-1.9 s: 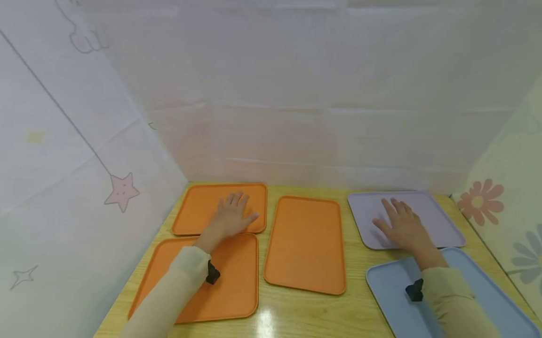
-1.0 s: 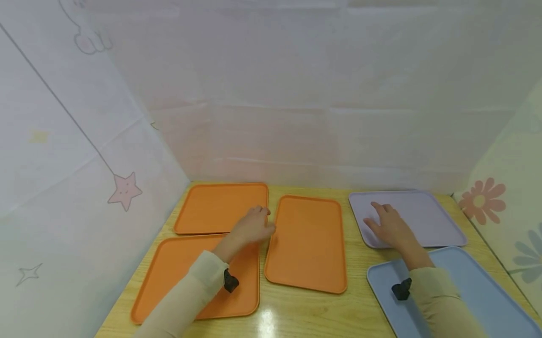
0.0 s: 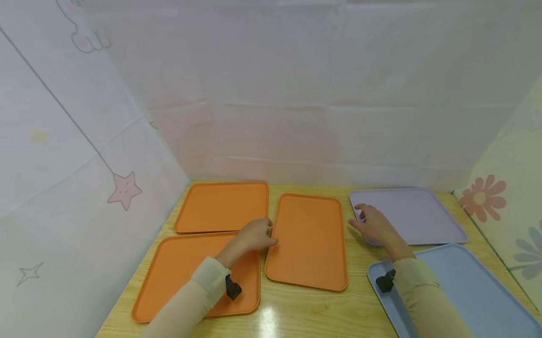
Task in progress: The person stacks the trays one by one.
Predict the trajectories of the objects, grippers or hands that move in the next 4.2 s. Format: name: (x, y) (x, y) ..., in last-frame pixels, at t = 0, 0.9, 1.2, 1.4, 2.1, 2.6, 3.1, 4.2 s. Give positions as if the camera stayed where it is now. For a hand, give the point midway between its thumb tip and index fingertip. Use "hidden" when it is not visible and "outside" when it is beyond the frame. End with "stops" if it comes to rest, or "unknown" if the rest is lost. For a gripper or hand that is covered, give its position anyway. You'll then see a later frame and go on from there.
left hand: (269, 234) (267, 244) (265, 247) (265, 245) (270, 246) (271, 246) unknown
right hand: (346, 214) (334, 218) (333, 218) (334, 217) (334, 216) (339, 212) (374, 206) (450, 235)

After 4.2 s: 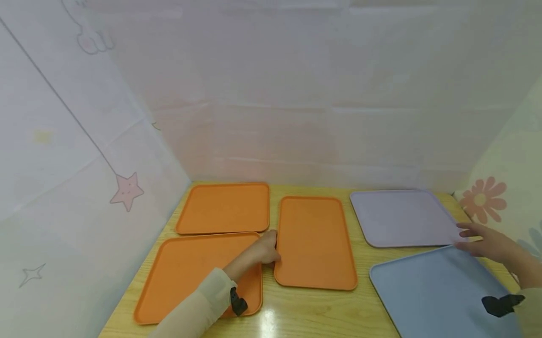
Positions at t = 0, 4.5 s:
light blue tray: (445, 295) (368, 230)
left hand: (273, 246) (285, 220)
right hand: (451, 236) (417, 214)

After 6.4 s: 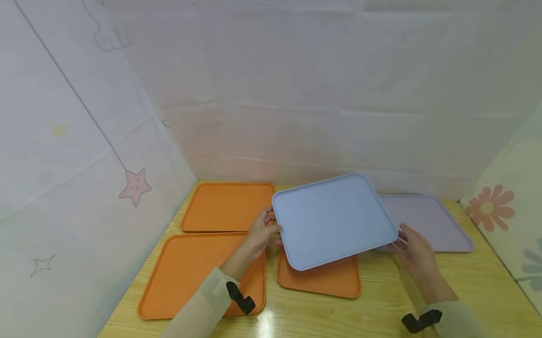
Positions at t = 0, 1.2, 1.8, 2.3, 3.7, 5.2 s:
light blue tray: (333, 220) (325, 212) (323, 219) (321, 234) (320, 241) (320, 244)
left hand: (274, 218) (270, 220) (263, 211) (275, 213) (278, 225) (279, 230)

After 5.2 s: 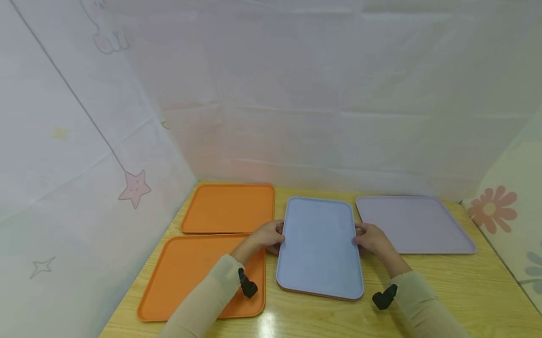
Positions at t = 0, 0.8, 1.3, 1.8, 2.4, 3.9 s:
right hand: (348, 234) (348, 234) (369, 226) (403, 221) (432, 219) unknown

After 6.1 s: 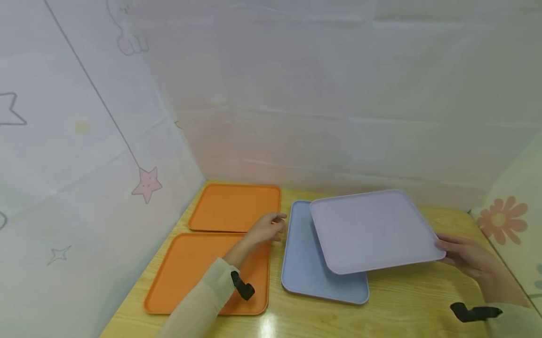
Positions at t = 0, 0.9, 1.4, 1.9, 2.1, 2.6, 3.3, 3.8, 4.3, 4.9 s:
lavender tray: hidden (341, 253) (337, 262) (337, 252) (333, 244) (329, 238) (328, 242) (327, 243) (327, 246) (325, 248)
left hand: (279, 221) (288, 221) (290, 236) (289, 237) (288, 233) (285, 229) (285, 229) (285, 232) (285, 235) (284, 237)

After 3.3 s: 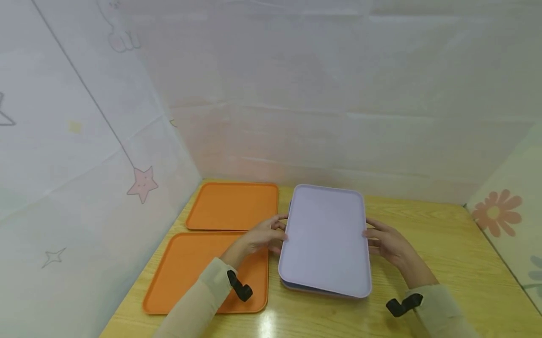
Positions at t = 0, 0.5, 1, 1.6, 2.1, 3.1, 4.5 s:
left hand: (282, 227) (283, 229) (283, 232) (281, 235) (268, 231) (183, 230) (162, 245)

